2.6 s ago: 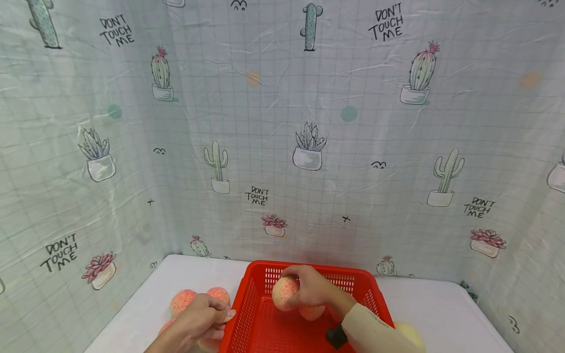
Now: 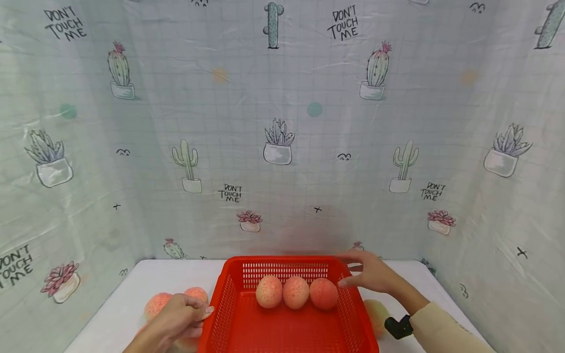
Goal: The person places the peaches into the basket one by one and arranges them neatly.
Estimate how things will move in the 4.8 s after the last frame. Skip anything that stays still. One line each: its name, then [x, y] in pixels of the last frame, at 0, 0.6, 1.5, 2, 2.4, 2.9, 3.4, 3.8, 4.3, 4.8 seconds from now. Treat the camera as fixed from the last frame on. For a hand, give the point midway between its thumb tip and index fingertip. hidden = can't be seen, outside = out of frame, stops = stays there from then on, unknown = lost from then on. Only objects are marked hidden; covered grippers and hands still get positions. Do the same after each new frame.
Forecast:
pale yellow and pink peach: [377, 318] [377, 318] [379, 310] [387, 298] [389, 293] [383, 287] [371, 281] [357, 279] [337, 275] [324, 271]
right hand: [335, 272] [370, 315] [372, 313] [384, 302] [387, 294] [382, 287] [369, 281] [356, 276] [334, 274] [319, 272]

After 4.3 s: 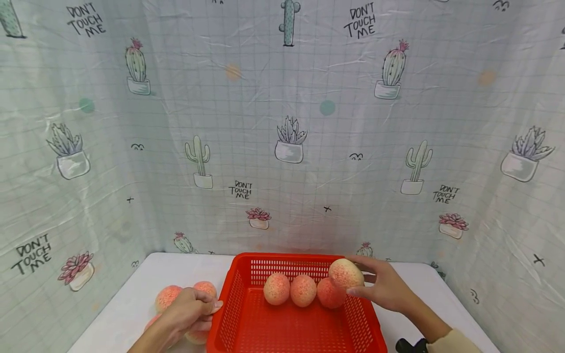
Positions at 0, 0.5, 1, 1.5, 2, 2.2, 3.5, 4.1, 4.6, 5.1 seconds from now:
pale yellow and pink peach: [346, 276] [332, 271] [317, 267] [295, 271] [269, 279] [261, 283] [246, 293] [249, 296] stops
right hand: [342, 274] [328, 271] [310, 267] [290, 271] [264, 277] [256, 282] [241, 296] [240, 300] [244, 298] [246, 303]

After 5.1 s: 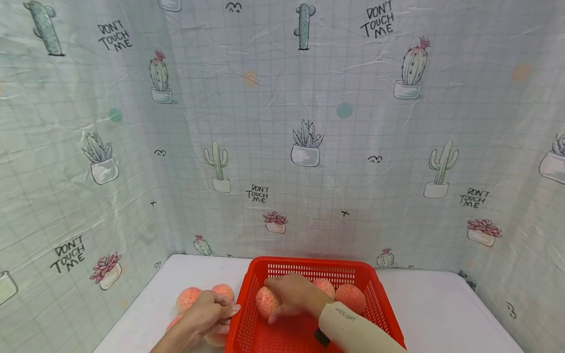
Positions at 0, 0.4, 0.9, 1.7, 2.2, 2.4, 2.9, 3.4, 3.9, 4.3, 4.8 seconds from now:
left hand: [237, 312] [237, 311] [237, 311] [238, 310] [238, 310] [238, 311] [237, 311] [237, 307] [219, 297] [194, 291] [168, 314]
right hand: [263, 306] [265, 300] [283, 286] [333, 280] [369, 286] [381, 291] [378, 299] stops

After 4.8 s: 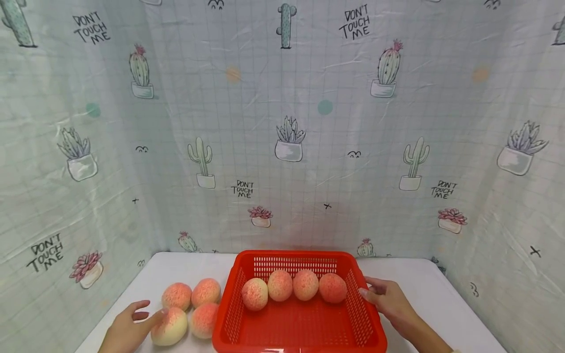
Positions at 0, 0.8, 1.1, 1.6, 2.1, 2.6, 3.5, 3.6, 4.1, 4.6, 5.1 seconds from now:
pale yellow and pink peach: [169, 327] [169, 329] [169, 329] [170, 320] [174, 314] [185, 304] [208, 290] [212, 289] [233, 281] [246, 282] [252, 285]

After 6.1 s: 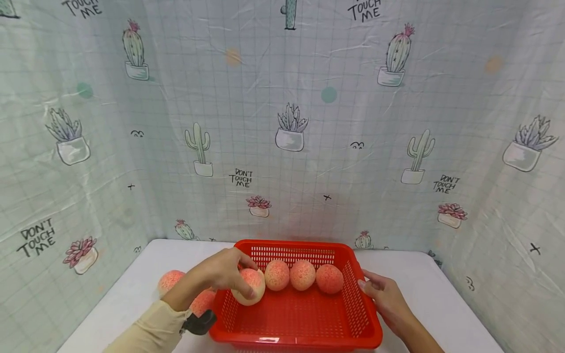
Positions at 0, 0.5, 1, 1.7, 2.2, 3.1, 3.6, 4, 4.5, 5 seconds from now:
pale yellow and pink peach: [249, 286] [250, 296] [250, 302] [250, 309] stops
left hand: [253, 287] [252, 298] [251, 304] [251, 311] [250, 317] [253, 308] [224, 275] [194, 266] [178, 265] [178, 275]

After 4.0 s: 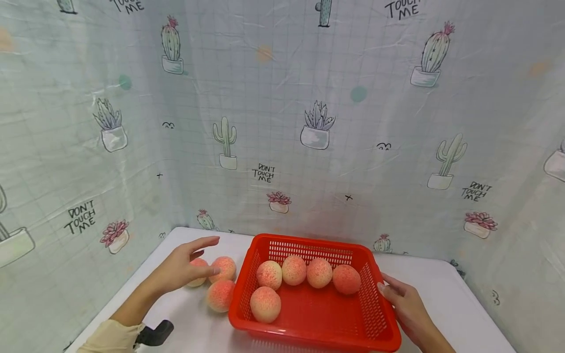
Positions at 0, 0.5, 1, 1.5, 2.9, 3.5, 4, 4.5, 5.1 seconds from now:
rosy pink peach: [196, 273] [196, 273] [196, 273] [195, 268] [209, 250] [233, 248] [253, 251] [274, 259] [293, 275]
left hand: [217, 255] [201, 253] [200, 263] [197, 266] [210, 249] [231, 252] [253, 255] [275, 263] [297, 283]

